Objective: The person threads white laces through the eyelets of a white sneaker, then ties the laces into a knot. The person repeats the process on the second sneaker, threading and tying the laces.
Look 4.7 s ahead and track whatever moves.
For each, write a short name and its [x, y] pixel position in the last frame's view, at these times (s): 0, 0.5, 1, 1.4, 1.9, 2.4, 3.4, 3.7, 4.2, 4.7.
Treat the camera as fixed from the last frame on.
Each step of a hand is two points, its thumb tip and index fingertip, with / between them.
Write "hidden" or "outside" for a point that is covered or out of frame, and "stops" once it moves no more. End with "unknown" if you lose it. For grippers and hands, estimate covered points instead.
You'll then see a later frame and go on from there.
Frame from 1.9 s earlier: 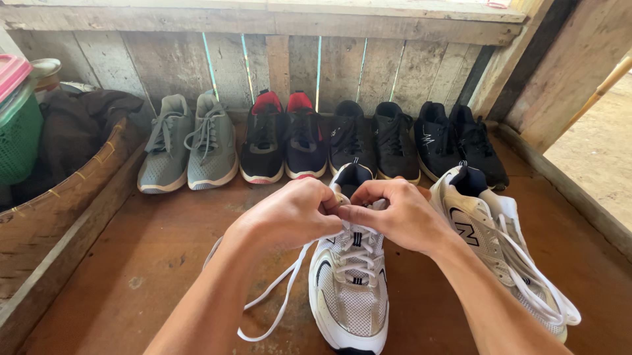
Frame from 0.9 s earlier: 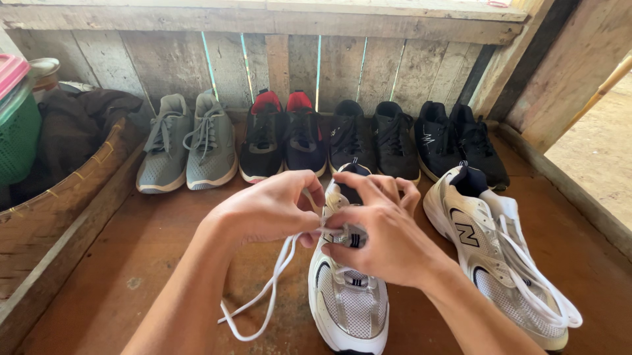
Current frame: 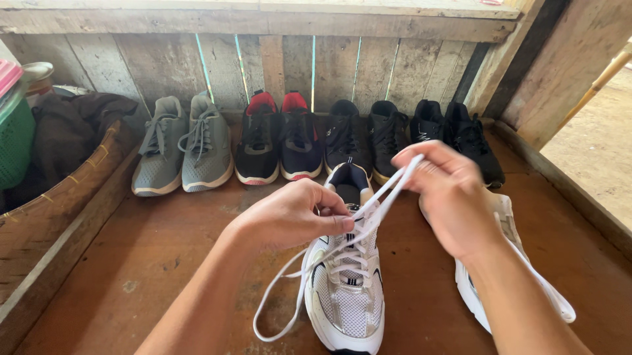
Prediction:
left hand: [349, 229]/[347, 226] [367, 213]/[361, 221] [334, 216]/[335, 217] [361, 211]/[341, 220] [327, 206]/[315, 217] [307, 204]/[302, 210] [327, 212]/[315, 215] [362, 213]/[348, 210] [347, 210]/[347, 208] [351, 217]/[351, 213]
right hand: [408, 162]/[400, 160] [399, 169]/[393, 168] [379, 202]/[378, 219] [362, 200]/[357, 212] [375, 206]/[375, 222] [372, 200]/[366, 214] [370, 205]/[371, 218] [359, 207]/[362, 220] [371, 222]/[359, 194] [371, 222]/[367, 208]

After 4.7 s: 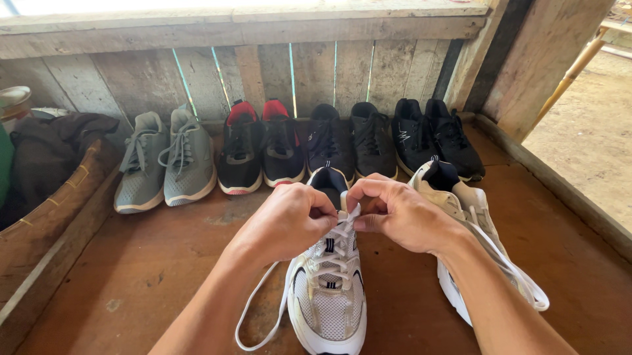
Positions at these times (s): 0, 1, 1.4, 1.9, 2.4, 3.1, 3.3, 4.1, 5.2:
left hand: [331, 223]/[332, 218] [330, 222]/[343, 216] [341, 223]/[339, 221] [349, 225]/[336, 225] [340, 217]/[328, 219] [350, 227]/[339, 225] [343, 226]/[336, 225] [338, 227]/[332, 222] [339, 222]/[330, 224]
right hand: [353, 226]/[348, 212] [356, 222]/[349, 200] [352, 231]/[357, 228] [367, 224]/[371, 228] [390, 211]/[393, 218] [355, 225]/[361, 224] [376, 215]/[366, 219] [352, 227]/[360, 229] [362, 226]/[359, 230]

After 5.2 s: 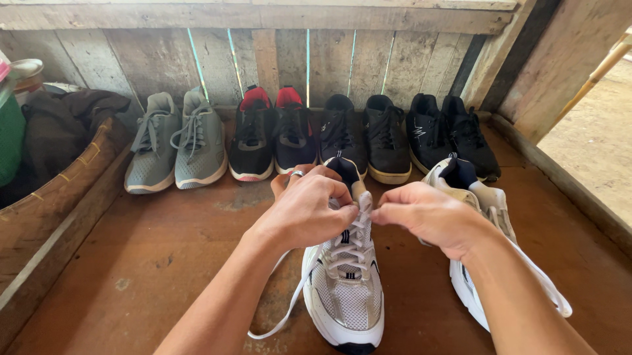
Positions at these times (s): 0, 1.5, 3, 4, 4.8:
left hand: [355, 213]/[344, 215] [354, 210]/[344, 211] [353, 212]/[343, 213] [343, 215]/[343, 211] [331, 234]/[329, 216]
right hand: [376, 218]/[372, 222] [361, 213]/[371, 223] [388, 203]/[393, 207] [374, 210]/[376, 220] [370, 211]/[373, 218]

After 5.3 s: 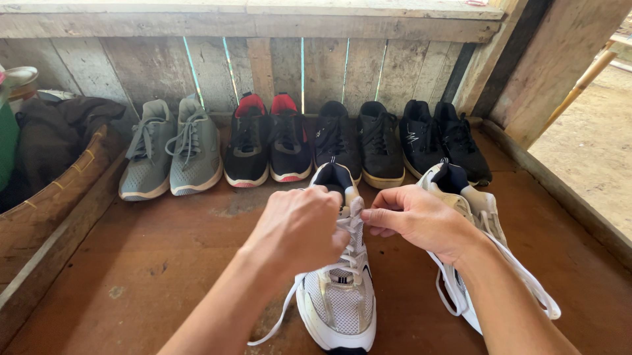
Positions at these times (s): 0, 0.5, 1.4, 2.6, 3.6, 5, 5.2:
white shoelace: [351, 232] [347, 232] [342, 229] [347, 230] [347, 235] [340, 224] [341, 223]
left hand: [341, 233]/[325, 218] [325, 231]/[331, 223] [313, 240]/[307, 235] [343, 214]/[333, 204] [349, 225]/[339, 221] [328, 171]/[327, 185] [329, 173]/[329, 183]
right hand: [363, 215]/[366, 224] [362, 216]/[365, 225] [360, 214]/[363, 224] [372, 206]/[370, 220] [362, 203]/[363, 215] [358, 198]/[351, 207] [347, 200]/[343, 208]

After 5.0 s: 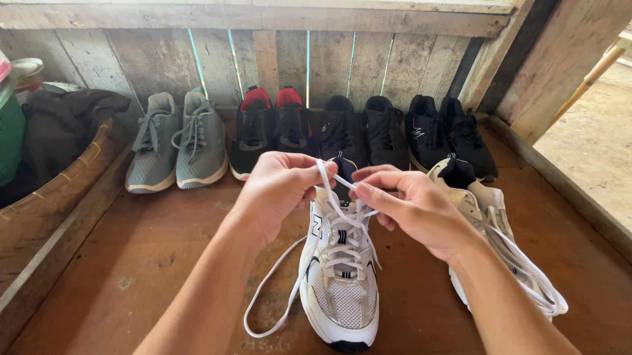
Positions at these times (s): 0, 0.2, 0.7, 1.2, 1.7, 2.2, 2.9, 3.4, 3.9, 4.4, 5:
white shoelace: [346, 218] [347, 217] [347, 220] [345, 220] [343, 221] [344, 221] [344, 221] [342, 222] [338, 223] [334, 224] [333, 225]
left hand: [335, 165]/[333, 179] [335, 166]/[336, 177] [296, 161]/[316, 152] [348, 193]/[343, 212] [330, 189]/[326, 206] [328, 190]/[324, 207] [333, 194]/[329, 209] [328, 192]/[331, 196] [310, 204]/[330, 196] [314, 203]/[330, 197] [320, 195]/[327, 194]
right hand: [365, 192]/[357, 201] [353, 194]/[349, 202] [370, 198]/[363, 204] [372, 206]/[372, 203] [385, 182]/[378, 186] [392, 187]/[397, 202] [362, 196]/[362, 204] [341, 207]/[342, 198] [344, 197]/[346, 196] [336, 203]/[330, 204] [334, 199]/[329, 196]

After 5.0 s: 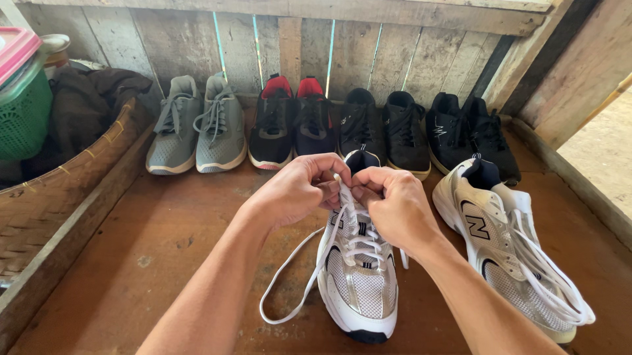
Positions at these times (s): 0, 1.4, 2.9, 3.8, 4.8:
left hand: [342, 187]/[349, 186] [344, 193]/[342, 182] [345, 190]/[336, 192] [340, 190]/[333, 193] [307, 183]/[301, 193]

